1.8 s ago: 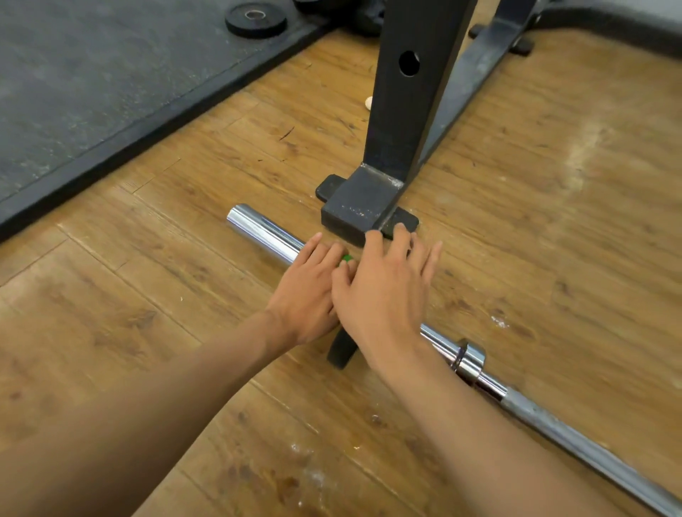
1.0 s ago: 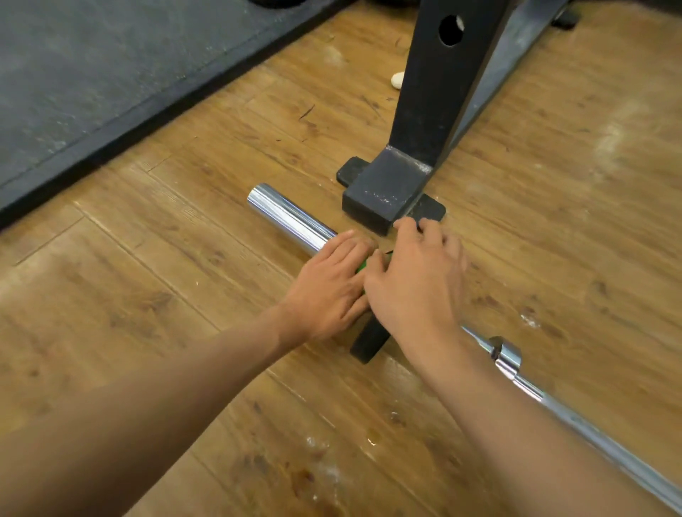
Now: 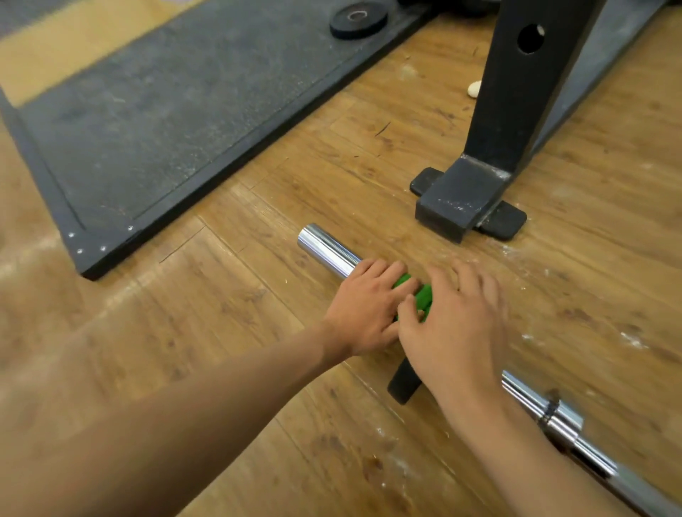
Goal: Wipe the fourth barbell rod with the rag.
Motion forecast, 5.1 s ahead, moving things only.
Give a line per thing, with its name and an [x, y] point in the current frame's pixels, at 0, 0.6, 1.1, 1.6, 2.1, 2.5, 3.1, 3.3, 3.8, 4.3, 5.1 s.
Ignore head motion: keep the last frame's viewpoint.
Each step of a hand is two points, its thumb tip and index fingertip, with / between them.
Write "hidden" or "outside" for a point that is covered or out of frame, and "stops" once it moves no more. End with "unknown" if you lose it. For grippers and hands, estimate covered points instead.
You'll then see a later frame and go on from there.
green rag with black trim: [416, 294] [382, 291] [386, 290] [406, 287] [434, 266] [455, 269] [430, 295] [405, 315] [372, 375] [360, 385] [370, 373]
chrome barbell with small black plates: [520, 391] [503, 405] [514, 398] [449, 339] [463, 313] [498, 313] [435, 345] [424, 361] [469, 476] [456, 492] [476, 485]
left hand: [420, 307]/[410, 290] [388, 293]/[376, 280] [386, 294]/[381, 272] [404, 299]/[403, 267] [431, 284]/[433, 248] [450, 288]/[462, 254] [427, 310]/[430, 280] [403, 327]/[403, 294] [373, 379]/[373, 357] [370, 387]/[368, 365] [372, 403]/[378, 361]
right hand: [407, 296]/[431, 269] [392, 331]/[413, 291] [402, 313]/[423, 276] [442, 281]/[445, 249] [458, 260]/[462, 236] [483, 242]/[474, 224] [443, 269]/[448, 228] [425, 293]/[446, 240] [350, 398]/[385, 316] [332, 427]/[367, 349] [351, 405]/[399, 328]

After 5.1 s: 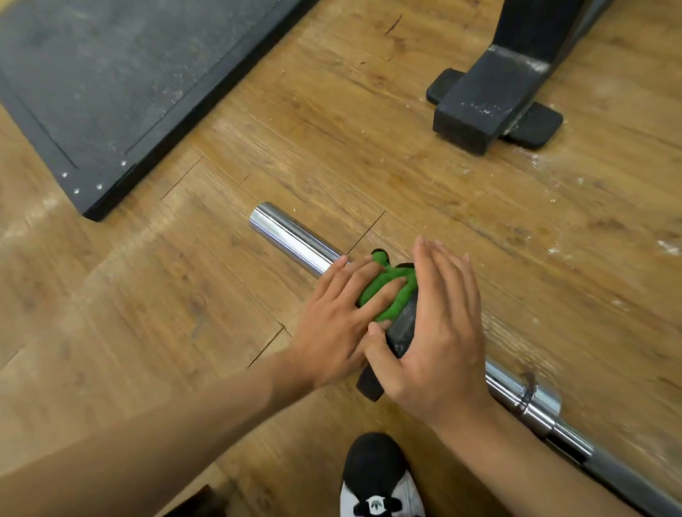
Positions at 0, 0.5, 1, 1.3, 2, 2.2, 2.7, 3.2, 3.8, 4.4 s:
green rag with black trim: [389, 290] [393, 289] [427, 231] [403, 173] [463, 197] [436, 184] [432, 195] [413, 198] [382, 201] [360, 212]
chrome barbell with small black plates: [501, 384] [506, 381] [438, 286] [499, 249] [514, 238] [518, 243] [479, 246] [468, 254] [434, 276] [419, 293]
left hand: [392, 318]/[397, 279] [393, 308]/[401, 270] [425, 257]/[437, 210] [410, 203]/[406, 155] [438, 203]/[468, 178] [421, 198]/[442, 164] [423, 200]/[424, 187] [414, 203]/[410, 186] [382, 202]/[381, 185] [363, 204]/[357, 202]
right hand: [373, 316]/[423, 237] [373, 315]/[418, 224] [438, 225]/[451, 176] [498, 180]/[487, 136] [496, 162]/[486, 122] [504, 164]/[495, 119] [483, 185]/[494, 114] [445, 184]/[466, 131] [433, 188]/[454, 132] [431, 235]/[433, 179]

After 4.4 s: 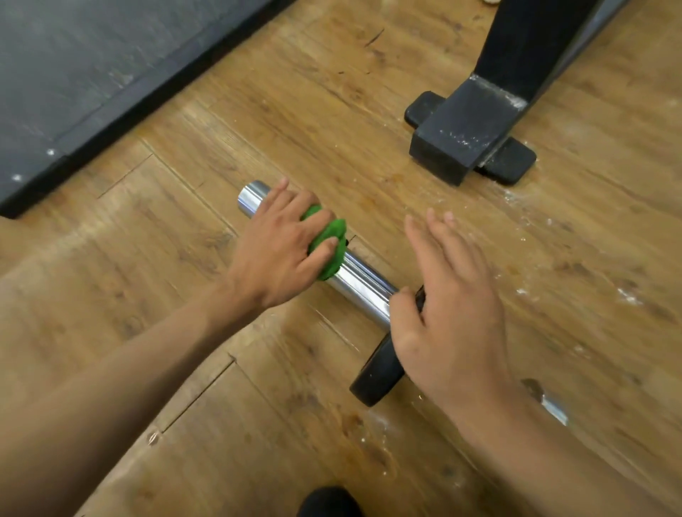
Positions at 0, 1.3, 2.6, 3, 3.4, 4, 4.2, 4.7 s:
green rag with black trim: [328, 241] [313, 373] [333, 299] [299, 217] [298, 192] [307, 255] [275, 278] [296, 328]
chrome barbell with small black plates: [388, 341] [296, 494] [473, 430] [379, 293] [410, 313] [364, 299] [340, 351] [324, 375]
left hand: [332, 234]/[325, 228] [320, 398]/[334, 361] [343, 325]/[341, 289] [308, 225]/[302, 201] [300, 179]/[292, 176] [313, 239]/[301, 235] [280, 268]/[272, 258] [301, 335]/[299, 302]
right hand: [405, 285]/[410, 218] [305, 420]/[302, 319] [313, 378]/[340, 338] [373, 289]/[381, 249] [409, 261]/[398, 220] [339, 344]/[357, 287] [324, 347]/[342, 324] [305, 377]/[325, 324]

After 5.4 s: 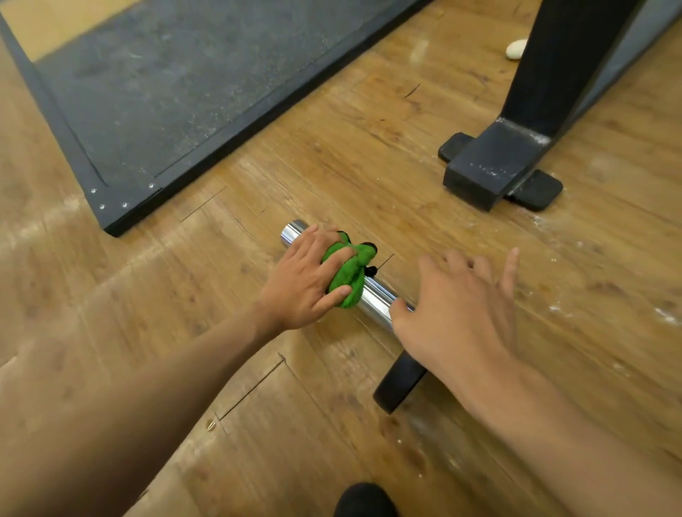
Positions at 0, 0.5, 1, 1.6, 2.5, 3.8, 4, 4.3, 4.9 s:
green rag with black trim: [348, 268] [364, 210] [409, 203] [390, 206] [304, 293] [375, 315] [457, 317] [432, 348] [394, 399]
chrome barbell with small black plates: [392, 311] [439, 273] [481, 278] [453, 259] [348, 362] [410, 403] [412, 402] [416, 426] [413, 471]
left hand: [353, 277]/[348, 248] [369, 215]/[361, 193] [416, 211]/[411, 188] [397, 199]/[385, 195] [317, 285]/[297, 291] [381, 293]/[380, 297] [463, 325]/[465, 320] [422, 362]/[439, 347] [374, 420]/[395, 388]
right hand: [397, 291]/[420, 273] [448, 277]/[441, 241] [483, 237]/[472, 203] [442, 252]/[449, 226] [345, 387]/[350, 343] [400, 361]/[456, 294] [397, 376]/[465, 301] [412, 398]/[490, 314] [412, 439]/[440, 361]

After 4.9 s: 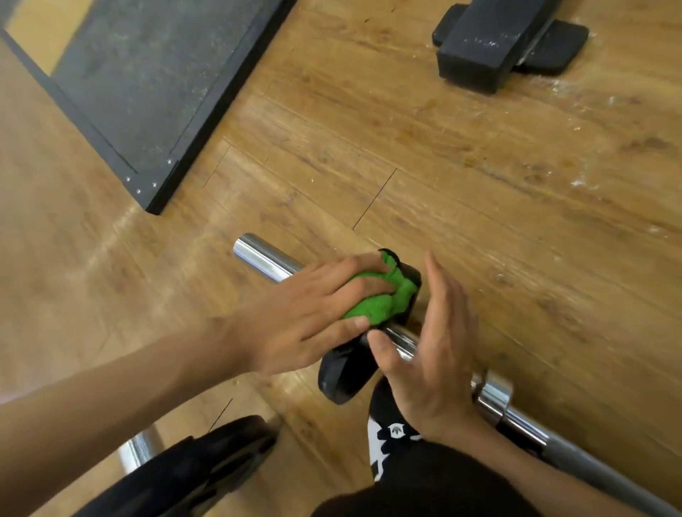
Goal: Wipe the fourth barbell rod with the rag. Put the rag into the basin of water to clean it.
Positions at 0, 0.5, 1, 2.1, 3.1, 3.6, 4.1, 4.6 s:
green rag with black trim: [384, 291] [284, 338] [282, 223] hidden hidden hidden hidden hidden
chrome barbell with small black plates: [403, 343] [413, 364] stops
left hand: [364, 309]/[387, 284] [289, 338]/[291, 323] [286, 211]/[278, 210] unknown
right hand: [383, 312]/[427, 252] [420, 283]/[430, 242] [425, 242]/[449, 210] unknown

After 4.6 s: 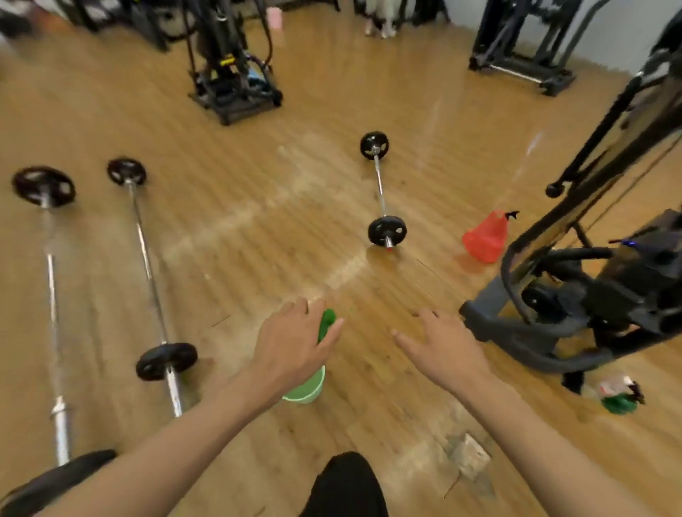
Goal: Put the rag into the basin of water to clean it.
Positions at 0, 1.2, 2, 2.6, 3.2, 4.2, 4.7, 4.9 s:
green rag with black trim: [326, 322] [303, 350] [287, 368] [281, 360] [288, 358] [293, 371] [292, 375] [285, 373]
left hand: [340, 318]/[318, 318] [293, 353]/[294, 353] [280, 369]/[280, 380] [268, 373]/[279, 368] [293, 378]/[293, 376] [276, 389]/[267, 384] [277, 401]/[259, 403] [275, 398]/[266, 397]
right hand: [391, 327]/[411, 309] [304, 332]/[300, 325] [288, 367]/[290, 361] [271, 348]/[264, 351] [287, 355]/[273, 353] [292, 347]/[278, 344] [284, 341]/[278, 340] [282, 338]/[277, 337]

